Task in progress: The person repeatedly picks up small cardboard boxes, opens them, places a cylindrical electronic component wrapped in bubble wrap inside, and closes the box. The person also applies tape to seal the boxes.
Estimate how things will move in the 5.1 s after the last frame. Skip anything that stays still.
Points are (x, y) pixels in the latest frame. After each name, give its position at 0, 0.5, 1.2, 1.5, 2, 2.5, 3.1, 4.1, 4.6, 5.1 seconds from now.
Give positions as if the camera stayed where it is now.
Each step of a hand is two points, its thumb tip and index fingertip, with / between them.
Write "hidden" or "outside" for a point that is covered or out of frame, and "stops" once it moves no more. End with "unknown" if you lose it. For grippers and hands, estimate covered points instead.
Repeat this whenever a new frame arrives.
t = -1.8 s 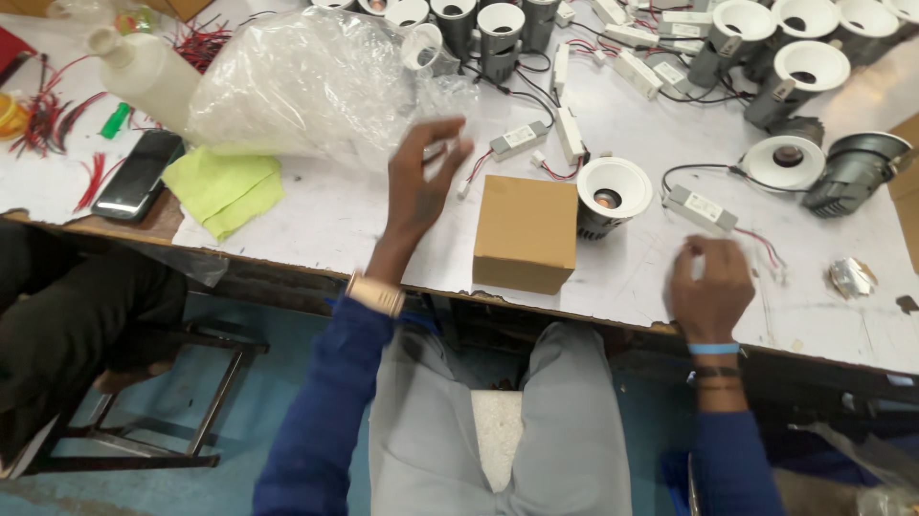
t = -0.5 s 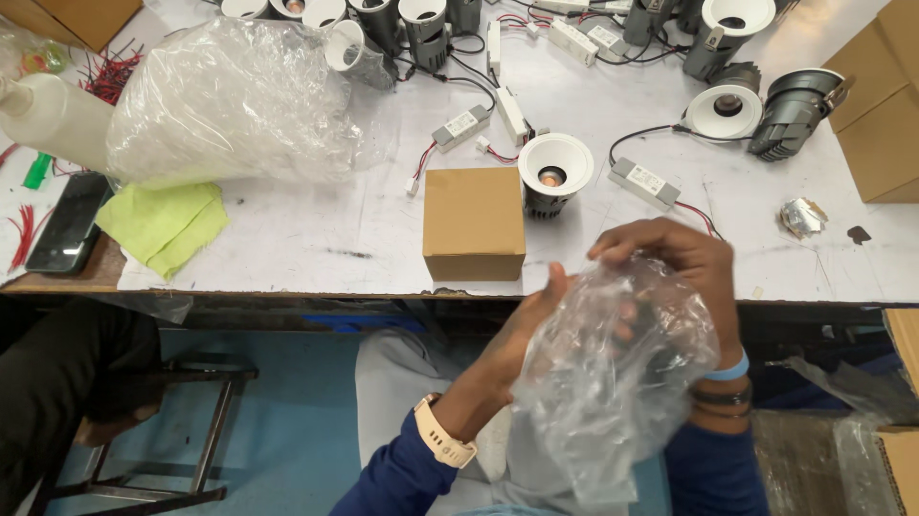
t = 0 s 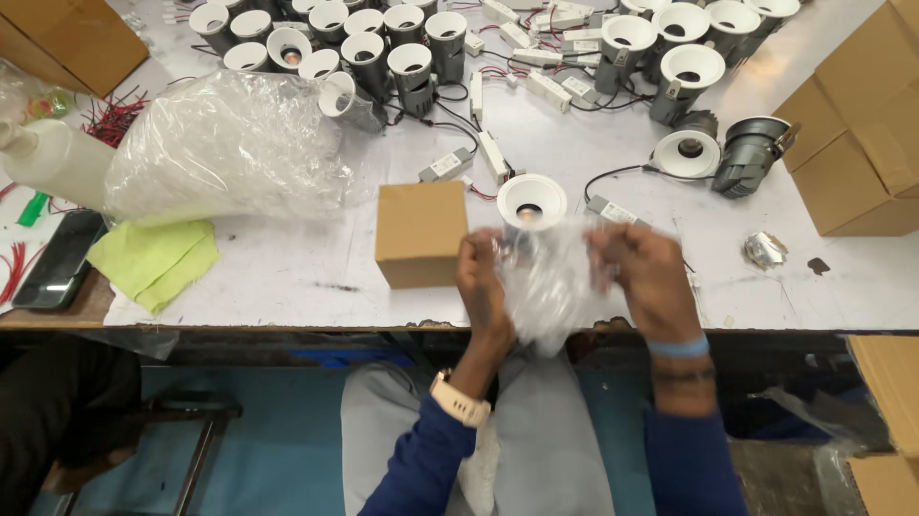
small brown cardboard box: (422, 232) (422, 232) (422, 232) (422, 232) (408, 261) (423, 248) (437, 264) (417, 277) (390, 266) (398, 256)
white and grey cylindrical downlight: (531, 205) (534, 209) (558, 212) (589, 188) (576, 221) (566, 219) stops
small clear plastic bag: (546, 284) (536, 212) (553, 219) (575, 207) (568, 231) stops
left hand: (489, 233)/(502, 234) (497, 212)/(487, 208) (509, 281)/(509, 263) (410, 198)/(399, 165) (458, 255)/(431, 174) (470, 223)/(407, 207) (506, 276)/(502, 227) (443, 240)/(397, 203) (381, 251)/(342, 215) (343, 310)/(352, 240)
right hand: (601, 235)/(588, 238) (561, 197)/(562, 188) (531, 214)/(537, 199) (554, 208)/(569, 183) (533, 253)/(573, 212) (455, 309)/(486, 260) (436, 320)/(523, 242) (465, 291)/(496, 273) (495, 259)/(488, 240) (545, 255)/(605, 232)

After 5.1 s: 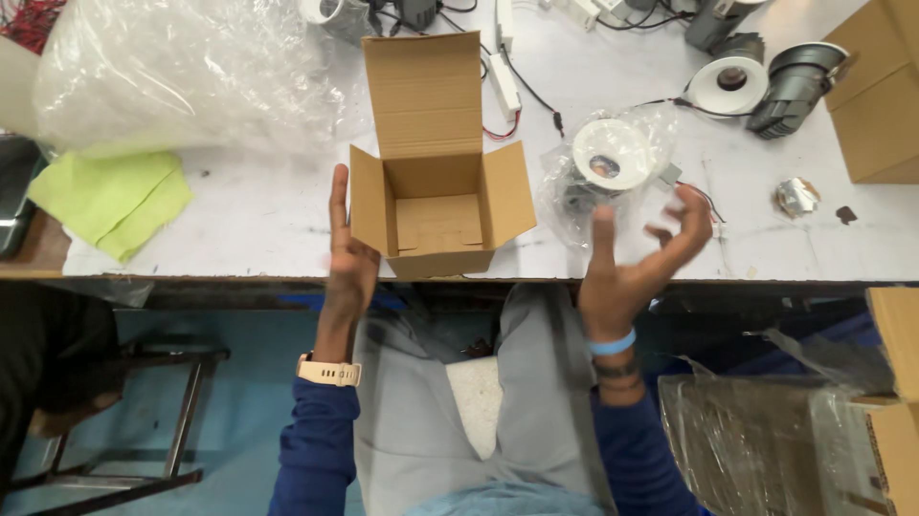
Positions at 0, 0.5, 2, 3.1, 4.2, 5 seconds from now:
small brown cardboard box: (437, 211) (449, 192) (440, 195) (452, 194) (455, 195) (456, 214)
white and grey cylindrical downlight: (609, 162) (669, 128) (453, 186) (479, 195) hidden (462, 219)
small clear plastic bag: (603, 175) (656, 133) (442, 184) (478, 195) hidden (459, 221)
white LED driver with wires: (503, 22) (503, 22) hidden hidden (423, 170) (452, 185)
left hand: (352, 262)/(357, 179) (472, 250)/(406, 175) (469, 254)/(403, 172) (505, 229)/(470, 174) (496, 238)/(469, 230) (435, 191)/(422, 182)
right hand: (583, 207)/(658, 184) (646, 168)/(661, 143) (478, 219)/(465, 158) (551, 164)/(548, 150) (461, 168)/(445, 140) (506, 176)/(491, 167)

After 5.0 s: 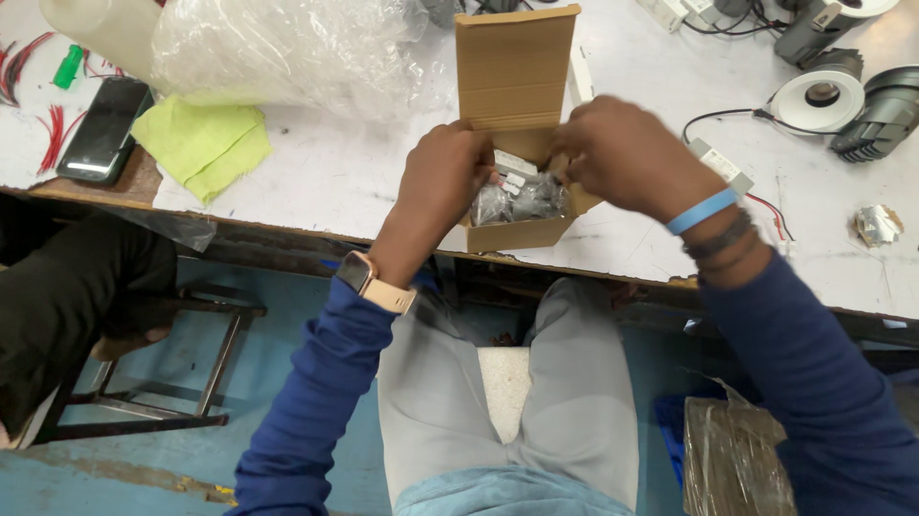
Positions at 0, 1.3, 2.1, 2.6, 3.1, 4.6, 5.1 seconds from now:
small brown cardboard box: (517, 193) (527, 169) (519, 178) (527, 200) outside outside outside
left hand: (495, 172)/(484, 161) (510, 218)/(489, 174) (484, 203)/(485, 198) (491, 210)/(494, 156) (514, 204)/(512, 202) unknown
right hand: (568, 165)/(555, 154) (589, 185)/(595, 151) (574, 217)/(569, 193) (521, 253)/(555, 188) outside outside outside

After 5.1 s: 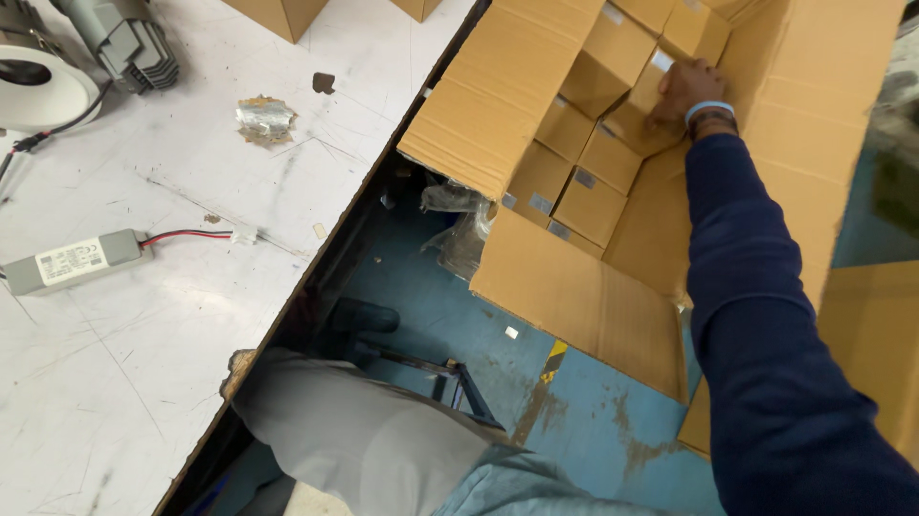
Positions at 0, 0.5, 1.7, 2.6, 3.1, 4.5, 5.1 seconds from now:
small brown cardboard box with creased corner: (650, 103) (692, 52) outside outside outside outside outside
small white-silver sticker: (662, 60) hidden outside outside outside outside outside
right hand: (646, 130)/(664, 97) (724, 81)/(761, 20) outside outside outside outside outside

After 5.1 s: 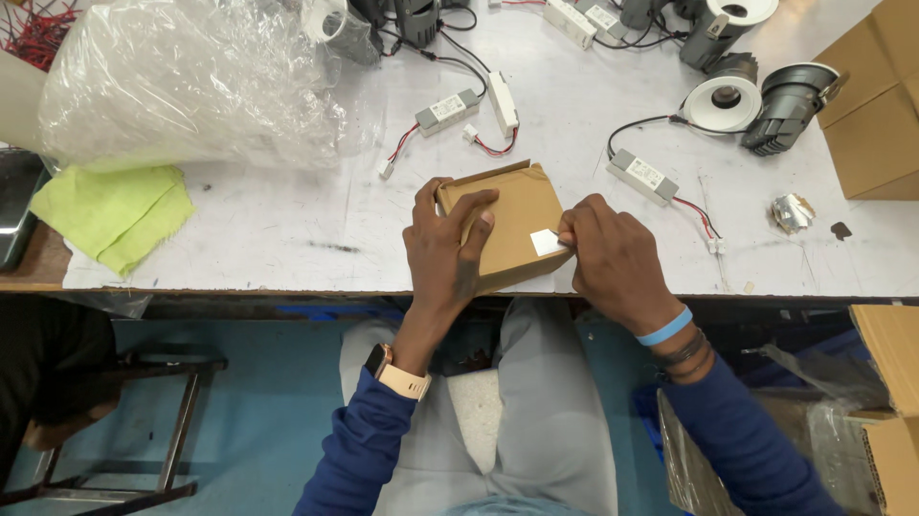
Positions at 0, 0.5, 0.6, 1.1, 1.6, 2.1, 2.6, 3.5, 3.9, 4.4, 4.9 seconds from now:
small brown cardboard box with creased corner: (505, 225) (513, 236) (512, 238) (512, 240) (504, 230) (513, 233) (497, 228) (520, 233) (523, 221) (520, 219) (508, 202)
small white-silver sticker: (546, 242) (551, 263) (552, 267) (553, 282) (619, 302) (816, 215) (807, 217) stops
left hand: (490, 216)/(489, 195) (493, 224)/(495, 202) (493, 224)/(494, 200) (487, 219)/(487, 193) (477, 211)/(471, 184) (593, 241)/(556, 198) (549, 260)/(496, 170) (510, 265)/(522, 221) (495, 225)/(501, 198) (533, 275)/(539, 226) (490, 227)/(495, 202)
right hand: (575, 231)/(571, 229) (574, 254)/(575, 262) (572, 254)/(574, 266) (580, 273)/(576, 276) (621, 275)/(606, 288) (815, 210)/(824, 218) (820, 226)/(848, 195) (529, 301)/(568, 173) (505, 291)/(608, 189) (484, 288)/(577, 192) (477, 268)/(578, 188)

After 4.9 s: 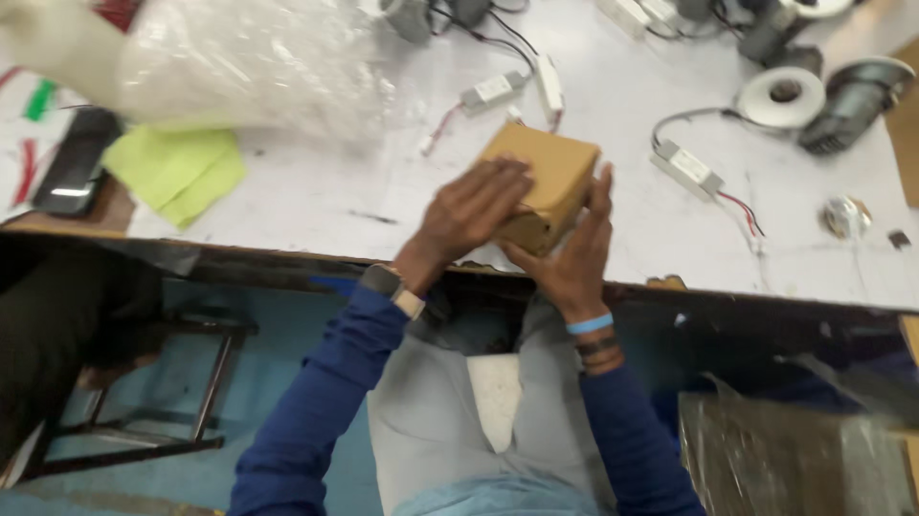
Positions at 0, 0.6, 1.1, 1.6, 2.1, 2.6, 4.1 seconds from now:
small brown cardboard box with creased corner: (538, 183) (536, 185) (538, 193) (535, 198) (536, 201) (522, 187) (520, 182)
left hand: (518, 208)/(525, 182) (525, 236)/(560, 216) (590, 189)/(580, 149) (576, 173)/(576, 144) (594, 172)/(583, 150) (463, 66)/(466, 25) (482, 226)/(441, 136)
right hand: (502, 247)/(609, 175) (498, 243)/(592, 171) (497, 242)/(606, 172) (500, 244)/(606, 173) (499, 238)/(601, 173) (502, 242)/(596, 178) (591, 170)/(575, 159)

